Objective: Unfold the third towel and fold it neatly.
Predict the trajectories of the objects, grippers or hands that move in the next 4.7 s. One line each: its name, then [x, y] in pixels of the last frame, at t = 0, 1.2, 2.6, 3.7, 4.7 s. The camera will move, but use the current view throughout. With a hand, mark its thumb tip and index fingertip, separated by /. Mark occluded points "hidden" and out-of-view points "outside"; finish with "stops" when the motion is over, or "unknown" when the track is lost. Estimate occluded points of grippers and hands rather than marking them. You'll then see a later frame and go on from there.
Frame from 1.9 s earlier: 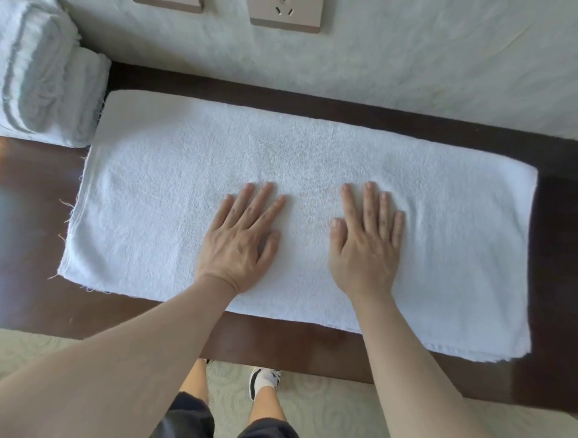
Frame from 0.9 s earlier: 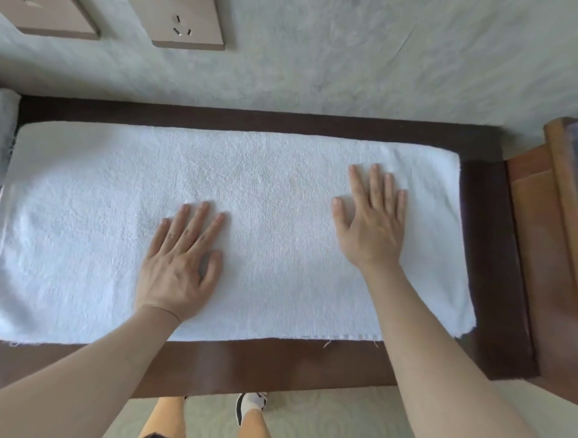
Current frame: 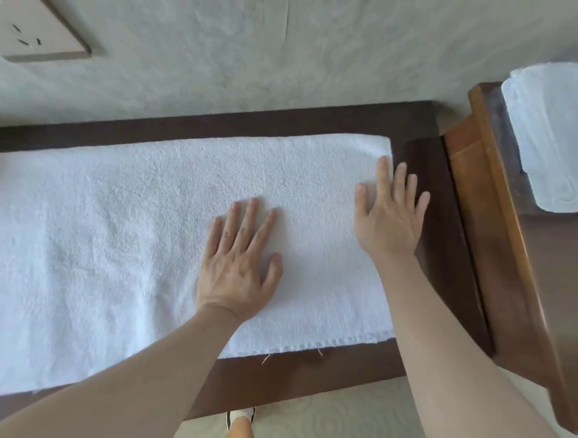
white hand towel: [172, 253] [117, 254] [83, 252] [88, 256] [88, 237]
left hand: [273, 254]/[267, 209] [224, 178]/[212, 159] outside outside [50, 279]/[37, 236]
right hand: [364, 187]/[387, 160] [212, 252]/[233, 242] outside [25, 241]/[26, 199] [104, 183]/[118, 141]

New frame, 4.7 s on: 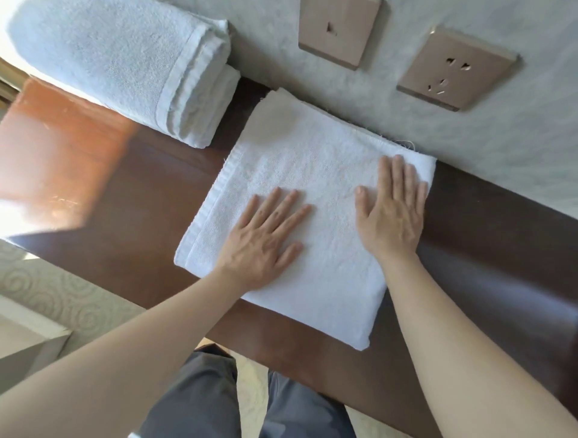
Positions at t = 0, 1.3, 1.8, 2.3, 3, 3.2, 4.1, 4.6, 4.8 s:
white hand towel: [312, 215] [295, 210] [310, 186] [319, 183] [317, 173] [317, 173] [206, 115] outside [72, 9]
left hand: [297, 242]/[300, 204] [240, 260]/[255, 238] [305, 131]/[283, 125] [312, 118]/[289, 115] [300, 141]/[299, 100] [289, 131]/[273, 93] [128, 24]/[150, 65] outside outside
right hand: [363, 190]/[388, 161] [273, 273]/[286, 279] [330, 140]/[369, 164] [362, 119]/[372, 151] [352, 159]/[367, 136] [381, 167]/[411, 156] [371, 120]/[365, 158] outside/[224, 34] outside/[221, 46]

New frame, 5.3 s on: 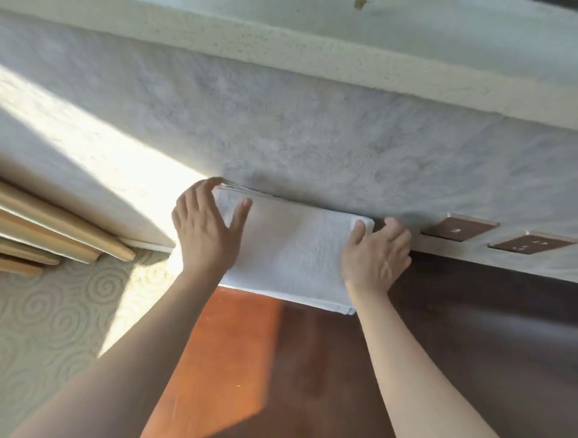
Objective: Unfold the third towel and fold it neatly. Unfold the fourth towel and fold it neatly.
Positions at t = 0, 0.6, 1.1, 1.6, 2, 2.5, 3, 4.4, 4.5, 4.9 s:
left hand: [245, 197]/[218, 182] [274, 239]/[276, 206] [277, 237]/[277, 204] [375, 261]/[373, 217] outside unknown
right hand: [360, 223]/[385, 225] [306, 245]/[319, 213] [305, 246]/[314, 215] [411, 280]/[421, 241] outside outside outside outside outside outside

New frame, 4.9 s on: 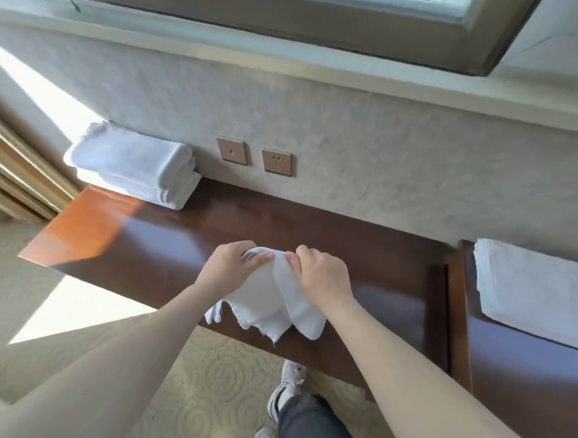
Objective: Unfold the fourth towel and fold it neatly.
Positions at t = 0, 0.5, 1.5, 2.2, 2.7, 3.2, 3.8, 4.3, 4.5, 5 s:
white towel with frayed edges: [269, 296] [276, 255] [264, 259] [251, 251] [242, 247] [246, 241] [257, 247] [260, 254] [261, 257] [255, 255]
left hand: [270, 252]/[239, 264] [240, 206]/[239, 208] [229, 233]/[232, 216] [240, 256]/[243, 231] [256, 278]/[260, 253] [261, 270]/[266, 251] [257, 270]/[260, 253] [209, 263]/[200, 256] [202, 263]/[199, 263] [194, 268]/[189, 265]
right hand: [289, 251]/[303, 264] [287, 198]/[292, 205] [239, 246]/[242, 233] [266, 263]/[267, 241] [293, 240]/[292, 238] [274, 268]/[274, 278] [283, 274]/[278, 278] [279, 298]/[289, 283] [244, 288]/[249, 270] [247, 290]/[260, 269]

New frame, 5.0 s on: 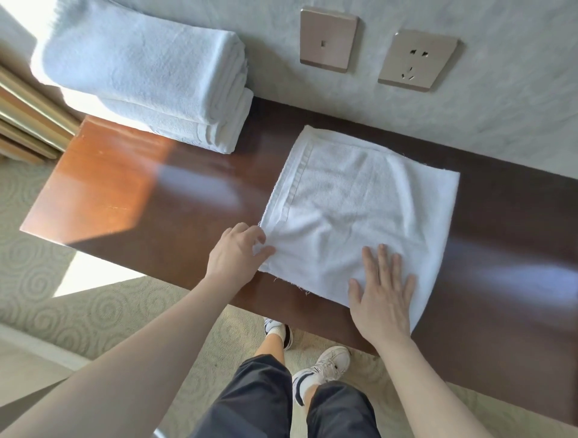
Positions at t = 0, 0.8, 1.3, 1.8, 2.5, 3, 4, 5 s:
white towel with frayed edges: [357, 224] [349, 228] [349, 224] [342, 222] [345, 227] [346, 218] [329, 224] [321, 219]
left hand: [273, 247]/[263, 242] [296, 188]/[275, 185] [312, 155]/[300, 153] [290, 192]/[279, 195] [268, 239]/[264, 248] [246, 223]/[248, 231] [222, 219]/[218, 235] [299, 217]/[284, 190]
right hand: [355, 278]/[370, 247] [328, 273]/[346, 235] [336, 259]/[352, 245] [322, 142]/[318, 126] [321, 129]/[319, 130] [322, 110]/[321, 110] [310, 114]/[316, 114] [340, 214]/[360, 184]

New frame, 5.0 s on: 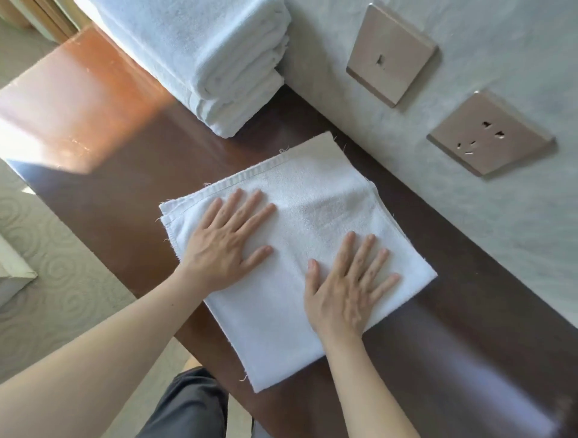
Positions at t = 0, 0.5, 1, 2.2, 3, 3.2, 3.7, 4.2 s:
white towel with frayed edges: [294, 257] [294, 257] [294, 257] [294, 257] [274, 290] [281, 286] [294, 274] [310, 269]
left hand: [268, 245]/[268, 206] [333, 220]/[356, 196] [333, 223]/[355, 203] [248, 263]/[273, 230] [282, 292]/[294, 247] [293, 285]/[308, 245] [308, 261]/[350, 253] [295, 295]/[328, 268]
right hand: [314, 263]/[355, 239] [317, 262]/[359, 238] [318, 259]/[360, 235] [319, 260]/[360, 234] [297, 295]/[324, 272] [318, 306]/[348, 275] [313, 317]/[342, 313] [327, 310]/[358, 301]

